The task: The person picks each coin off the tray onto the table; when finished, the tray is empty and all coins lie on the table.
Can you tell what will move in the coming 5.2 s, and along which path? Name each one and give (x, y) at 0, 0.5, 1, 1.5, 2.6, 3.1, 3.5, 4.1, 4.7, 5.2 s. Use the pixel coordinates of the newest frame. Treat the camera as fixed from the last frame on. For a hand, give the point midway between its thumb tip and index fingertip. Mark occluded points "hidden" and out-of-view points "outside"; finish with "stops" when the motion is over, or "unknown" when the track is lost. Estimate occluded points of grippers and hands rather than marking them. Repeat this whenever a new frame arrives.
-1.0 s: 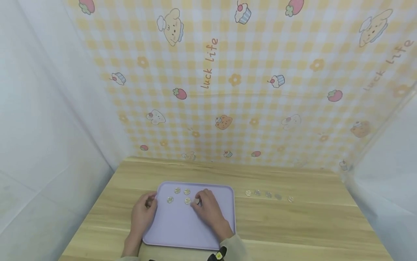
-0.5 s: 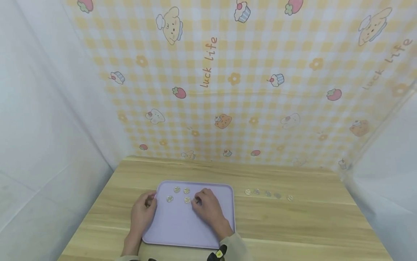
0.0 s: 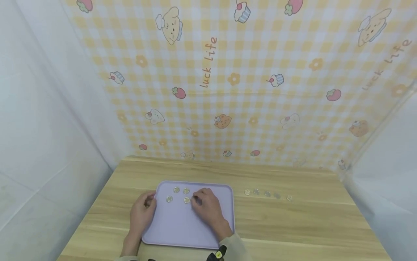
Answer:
metal coin: (195, 199) (194, 197) (204, 194) (217, 193) (241, 197) (242, 201) (242, 200) (242, 201) hidden hidden
right hand: (190, 199) (189, 198) (199, 195) (213, 195) (235, 199) (238, 202) (238, 202) (238, 203) (238, 200) (234, 200)

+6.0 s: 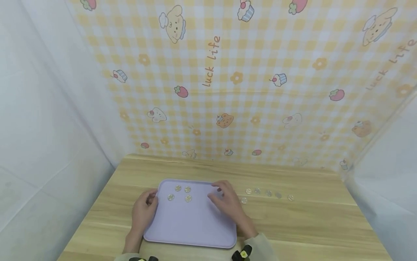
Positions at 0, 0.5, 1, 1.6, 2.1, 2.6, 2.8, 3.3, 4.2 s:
right hand: (208, 192) (195, 191) (183, 198) (181, 201) (185, 200) stops

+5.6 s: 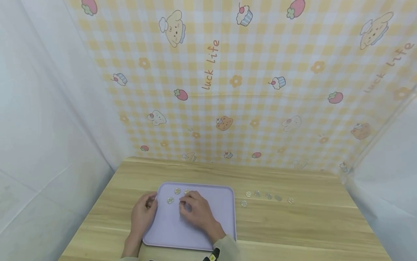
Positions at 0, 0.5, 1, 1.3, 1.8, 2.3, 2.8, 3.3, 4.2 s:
metal coin: (183, 202) (186, 201) (192, 200) (199, 199) (213, 197) (225, 196) (237, 197) (247, 198) (256, 200)
right hand: (178, 205) (181, 202) (188, 202) (196, 201) (209, 199) (221, 199) (232, 199) (244, 201) (253, 203)

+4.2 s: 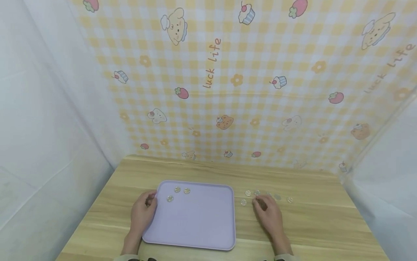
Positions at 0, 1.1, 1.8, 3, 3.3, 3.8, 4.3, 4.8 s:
right hand: (252, 202) (251, 205) (252, 202) (234, 197) (225, 193) (208, 188) (193, 188) (186, 190)

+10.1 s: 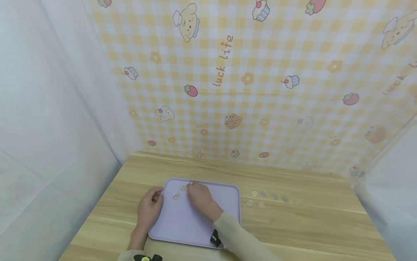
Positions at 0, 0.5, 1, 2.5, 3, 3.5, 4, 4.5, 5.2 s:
metal coin: (191, 183) (192, 184) (194, 184) (218, 192) (226, 191) (234, 193) (243, 196) (255, 197) (269, 200)
right hand: (187, 193) (189, 197) (192, 198) (214, 193) (223, 194) (230, 195) (239, 198) (251, 200) (266, 203)

